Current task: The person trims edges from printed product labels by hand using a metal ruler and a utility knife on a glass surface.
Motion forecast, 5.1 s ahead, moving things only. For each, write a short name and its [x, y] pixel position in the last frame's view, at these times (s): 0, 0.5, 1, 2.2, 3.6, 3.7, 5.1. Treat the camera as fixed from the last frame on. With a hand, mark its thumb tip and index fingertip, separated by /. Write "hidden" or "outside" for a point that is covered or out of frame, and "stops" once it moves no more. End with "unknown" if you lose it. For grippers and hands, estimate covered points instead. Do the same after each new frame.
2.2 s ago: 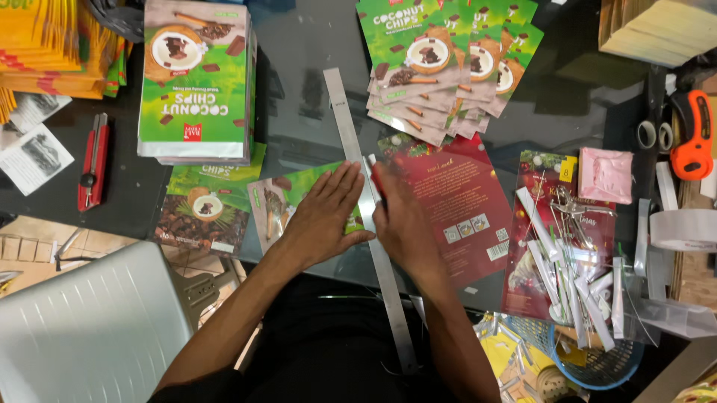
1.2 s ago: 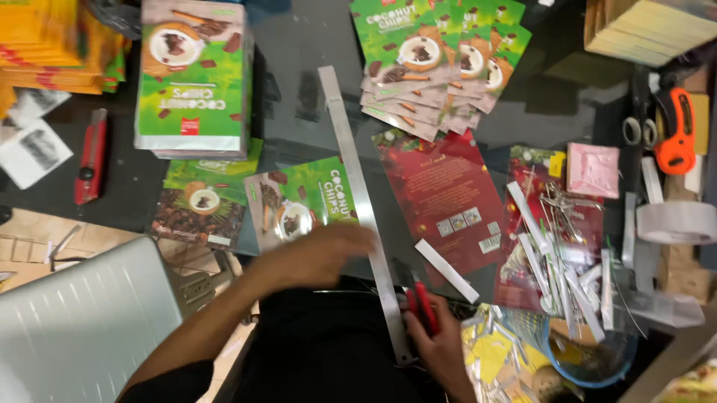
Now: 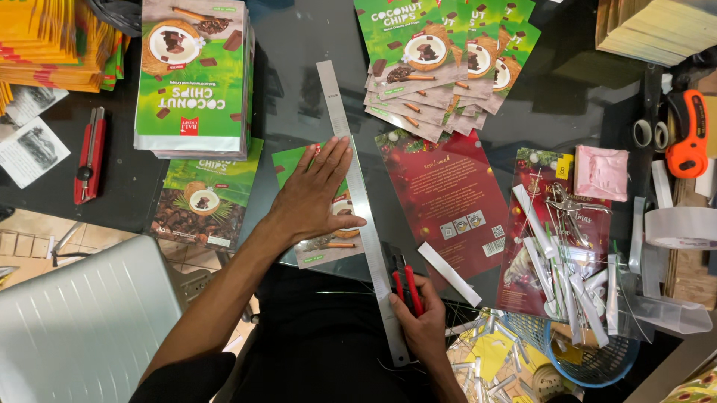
long metal ruler: [362, 213] [362, 213] [363, 212] [382, 220] stops
red utility knife: [409, 287] [412, 238] [360, 163] [434, 274] [422, 290] [423, 290] [378, 169]
green coconut chips pouch: [320, 204] [319, 206] [320, 204] [316, 256] [336, 210] stops
left hand: [366, 226]/[352, 149] [369, 227]/[352, 152] [361, 219]/[354, 152] [364, 285]/[351, 259] [384, 228]/[373, 161] [385, 233]/[373, 160] [374, 235]/[370, 164]
right hand: [392, 295]/[400, 279] [401, 250]/[415, 218] [365, 189]/[360, 147] [415, 290]/[423, 271] [405, 299]/[414, 280] [406, 299]/[415, 282] [381, 194]/[378, 154]

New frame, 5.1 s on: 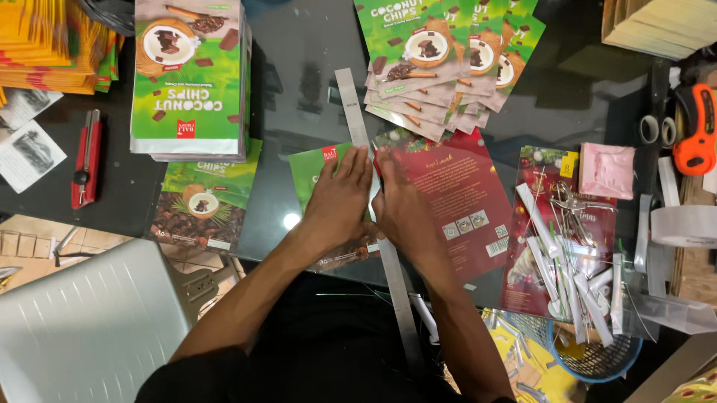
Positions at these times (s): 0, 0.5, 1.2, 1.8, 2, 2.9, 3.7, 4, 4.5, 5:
red utility knife: [378, 168] [436, 347] [435, 268] [414, 291] [411, 287] [417, 287] [376, 192] [405, 301] [495, 281] [430, 290]
green coconut chips pouch: [335, 207] [337, 207] [296, 220] [308, 225] [307, 221] [309, 218] [310, 218] [312, 217] [312, 225] [295, 275]
left hand: [374, 234]/[370, 163] [381, 231]/[373, 158] [343, 215]/[325, 193] [357, 219]/[367, 183] [359, 219]/[365, 179] [377, 237]/[365, 173] [367, 215]/[371, 175] [365, 227]/[366, 176] outside [311, 283]/[347, 234]
right hand: [381, 194]/[378, 152] [434, 369]/[426, 327] [413, 287]/[423, 265] [397, 302]/[406, 286] [391, 299]/[403, 279] [398, 294]/[407, 278] [377, 215]/[374, 173] [404, 330]/[404, 292] [477, 291]/[487, 276] [416, 304]/[420, 284]

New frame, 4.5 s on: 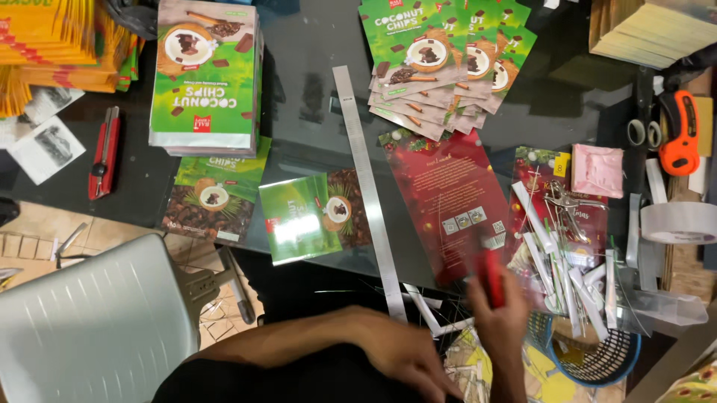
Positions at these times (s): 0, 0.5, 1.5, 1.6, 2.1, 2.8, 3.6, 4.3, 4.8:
long metal ruler: [372, 213] [381, 217] [375, 221] [379, 220] [387, 228] [400, 221] [394, 225] [377, 212] [377, 212]
red utility knife: [491, 272] [429, 281] [425, 291] [429, 284] [438, 296] [467, 288] [452, 292] [424, 288] [425, 288]
green coconut chips pouch: [317, 216] [301, 263] [416, 17] stops
green coconut chips pouch: [204, 73] [204, 73] [211, 139] [251, 186] [315, 211] [325, 246] [326, 224] [332, 203] [332, 203]
left hand: [436, 400]/[462, 398] [315, 275]/[350, 226] [243, 206]/[246, 209] [309, 225]/[310, 227] [356, 207]/[352, 172] [341, 299]/[371, 232] [370, 240]/[372, 212] [385, 238]/[375, 169] [384, 238]/[375, 170]
right hand: [474, 282]/[484, 268] [416, 295]/[419, 276] [409, 301]/[413, 288] [406, 298]/[413, 282] [411, 305]/[422, 294] [436, 300]/[452, 285] [423, 304]/[438, 291] [402, 295]/[413, 281] [403, 295]/[413, 280]

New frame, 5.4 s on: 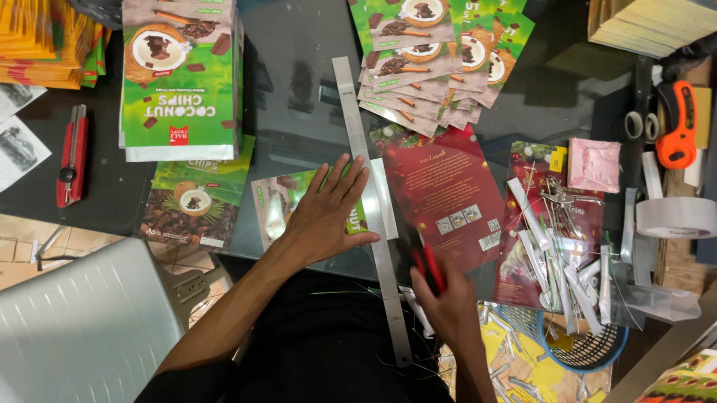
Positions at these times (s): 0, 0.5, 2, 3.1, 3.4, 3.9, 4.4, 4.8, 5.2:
long metal ruler: [372, 212] [374, 211] [368, 219] [367, 210] [367, 214] [368, 210] [369, 209] [369, 214] [409, 214]
red utility knife: [428, 264] [381, 185] [412, 291] [421, 281] [384, 163] [375, 173] [451, 339] [423, 299] [470, 260]
green coconut chips pouch: [323, 206] [319, 207] [323, 205] [326, 201] [327, 204] [326, 202] [327, 200] [326, 205] [317, 253]
left hand: [380, 240]/[367, 170] [368, 232]/[370, 169] [345, 186]/[345, 151] [373, 240]/[361, 154] [374, 239]/[362, 157] [368, 238]/[362, 159] [370, 233]/[372, 168] [390, 262]/[391, 251] [329, 299]/[344, 296]
right hand: [414, 273]/[423, 252] [374, 211]/[374, 167] [393, 306]/[405, 291] [404, 289]/[411, 270] [382, 187]/[388, 144] [376, 205]/[375, 156] [437, 350]/[445, 313] [408, 312]/[415, 291] [447, 280]/[454, 267]

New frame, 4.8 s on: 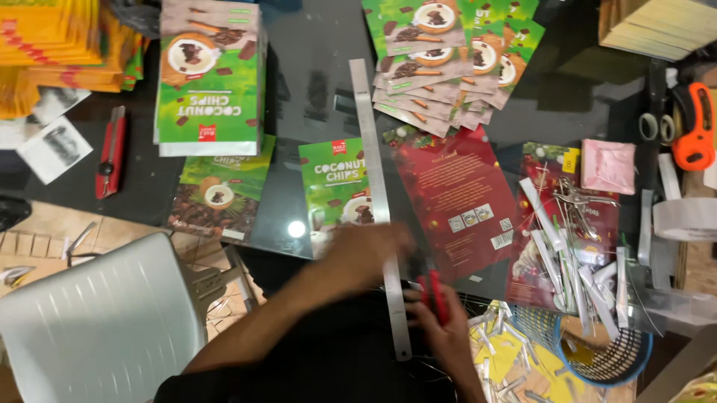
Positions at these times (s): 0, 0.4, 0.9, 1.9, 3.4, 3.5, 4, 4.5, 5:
long metal ruler: [380, 209] [419, 208] [395, 215] [387, 210] [387, 208] [388, 208] [390, 215] [409, 201] [408, 201]
red utility knife: [432, 293] [479, 255] [444, 269] [429, 281] [418, 301] [426, 323] [438, 304] [458, 264] [460, 266]
green coconut chips pouch: [339, 199] [330, 244] [352, 218] [346, 204] [345, 206] [346, 201] [348, 204] [344, 219] [437, 28]
left hand: [400, 254]/[401, 245] [341, 288]/[356, 283] [325, 208]/[335, 168] [392, 218]/[383, 156] [393, 238]/[383, 154] [395, 235]/[384, 152] [397, 239]/[393, 230] [335, 249]/[355, 231] [355, 125]/[350, 70]
right hand: [417, 306]/[425, 286] [456, 273]/[464, 261] [422, 285]/[434, 269] [411, 288]/[421, 273] [419, 325]/[419, 288] [428, 353]/[427, 312] [424, 314]/[427, 296] [446, 276]/[454, 262] [446, 277]/[454, 261]

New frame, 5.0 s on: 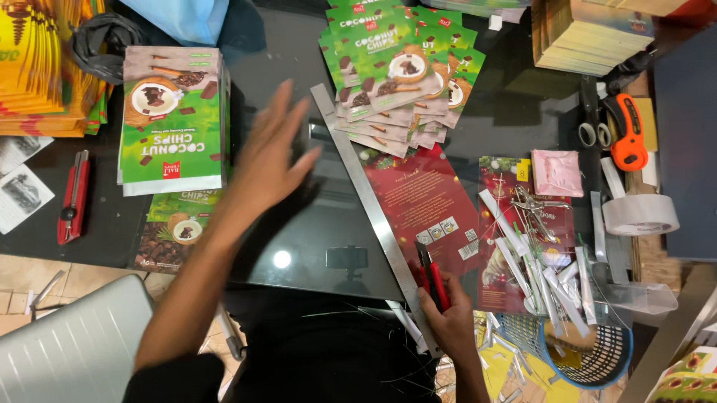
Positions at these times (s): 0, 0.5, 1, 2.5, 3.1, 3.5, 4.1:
long metal ruler: [376, 221] [376, 220] [359, 238] [354, 220] [357, 222] [356, 220] [348, 229]
red utility knife: [432, 280] [430, 276] [408, 307] [402, 244] [365, 217] [433, 340] [393, 298]
green coconut chips pouch: [171, 120] [234, 219] [301, 219] [305, 214] [307, 219] [299, 219] [299, 223]
white trimmed strip: hidden hidden hidden hidden [362, 191] [385, 209] [444, 273]
left hand: [317, 153]/[307, 103] [289, 252]/[286, 248] [343, 231]/[331, 193] [364, 241]/[347, 181] [359, 231]/[352, 182] [372, 183]/[361, 179] [327, 222]/[315, 194]
right hand: [420, 291]/[427, 275] [418, 289]/[425, 276] [390, 318]/[397, 303] [395, 258]/[408, 233] [368, 233]/[359, 197] [420, 349]/[432, 325] [375, 312]/[386, 298]

